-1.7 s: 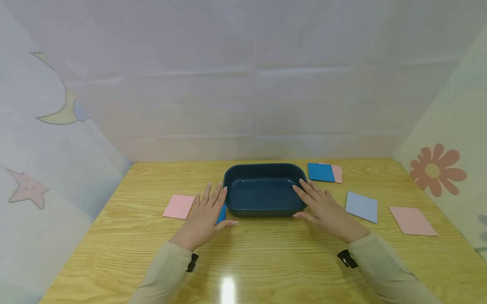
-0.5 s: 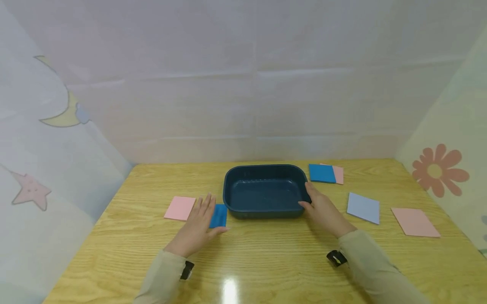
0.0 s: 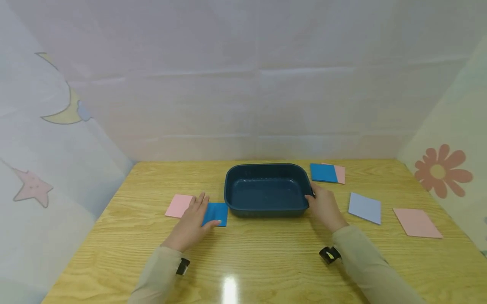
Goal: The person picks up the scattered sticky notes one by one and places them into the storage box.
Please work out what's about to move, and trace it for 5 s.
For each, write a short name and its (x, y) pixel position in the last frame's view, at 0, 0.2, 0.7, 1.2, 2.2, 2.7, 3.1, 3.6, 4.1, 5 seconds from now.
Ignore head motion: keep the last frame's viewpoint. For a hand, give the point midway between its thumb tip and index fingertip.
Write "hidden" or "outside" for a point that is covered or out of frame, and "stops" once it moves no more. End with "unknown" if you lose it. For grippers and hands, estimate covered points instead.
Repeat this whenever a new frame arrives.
left hand: (218, 210) (210, 210) (195, 210) (185, 209) (180, 209) (182, 212) (183, 212) (182, 213) (181, 212) (179, 206)

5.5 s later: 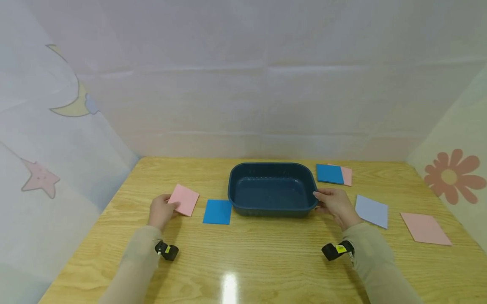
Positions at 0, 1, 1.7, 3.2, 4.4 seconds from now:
pink sticky note pad: (183, 200) (183, 198) (183, 196) (193, 195) (200, 199)
left hand: (179, 201) (176, 202) (176, 200) (185, 199) (191, 201)

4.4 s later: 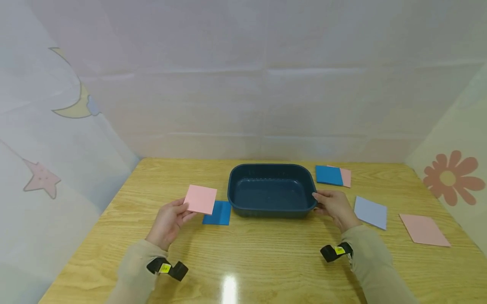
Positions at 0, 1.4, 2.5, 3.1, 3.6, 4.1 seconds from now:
pink sticky note pad: (200, 199) (209, 196) (214, 194) (216, 193) (220, 191) (222, 191)
left hand: (191, 202) (200, 198) (205, 195) (208, 194) (213, 192) (214, 192)

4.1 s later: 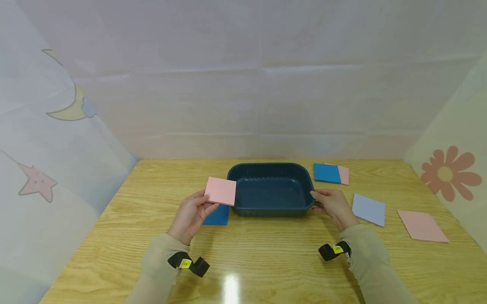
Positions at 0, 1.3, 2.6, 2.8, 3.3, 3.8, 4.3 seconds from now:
pink sticky note pad: (220, 191) (228, 191) (234, 190) (235, 190) (238, 189) stops
left hand: (212, 192) (222, 192) (229, 190) (230, 190) (233, 189) stops

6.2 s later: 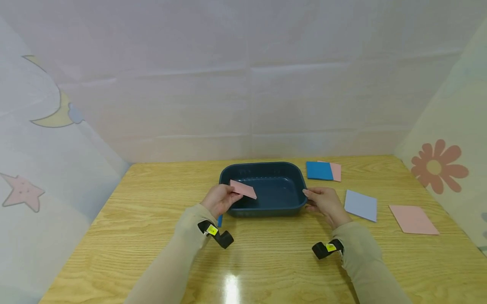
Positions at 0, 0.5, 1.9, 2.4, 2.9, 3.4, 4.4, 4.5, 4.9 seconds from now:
blue sticky note pad: (220, 221) (220, 221) (220, 221) (220, 221) (220, 221) (207, 220) (206, 226) (205, 226) (201, 230)
left hand: (237, 187) (231, 187) (203, 195) (210, 204) (211, 209) (215, 213) (208, 215) stops

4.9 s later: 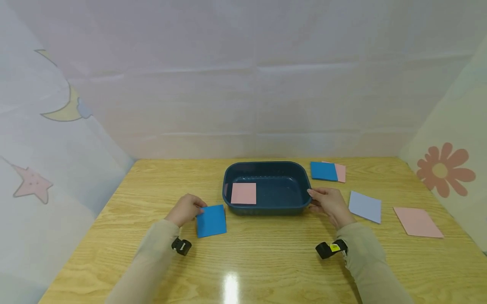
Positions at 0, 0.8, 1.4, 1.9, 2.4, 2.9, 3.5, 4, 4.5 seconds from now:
blue sticky note pad: (211, 221) (208, 226) (211, 221) (213, 218) (219, 213) (225, 209) (231, 205) (237, 202) (240, 199)
left hand: (208, 211) (208, 212) (209, 207) (211, 203) (216, 198) (223, 195) (229, 189) (235, 187) (239, 184)

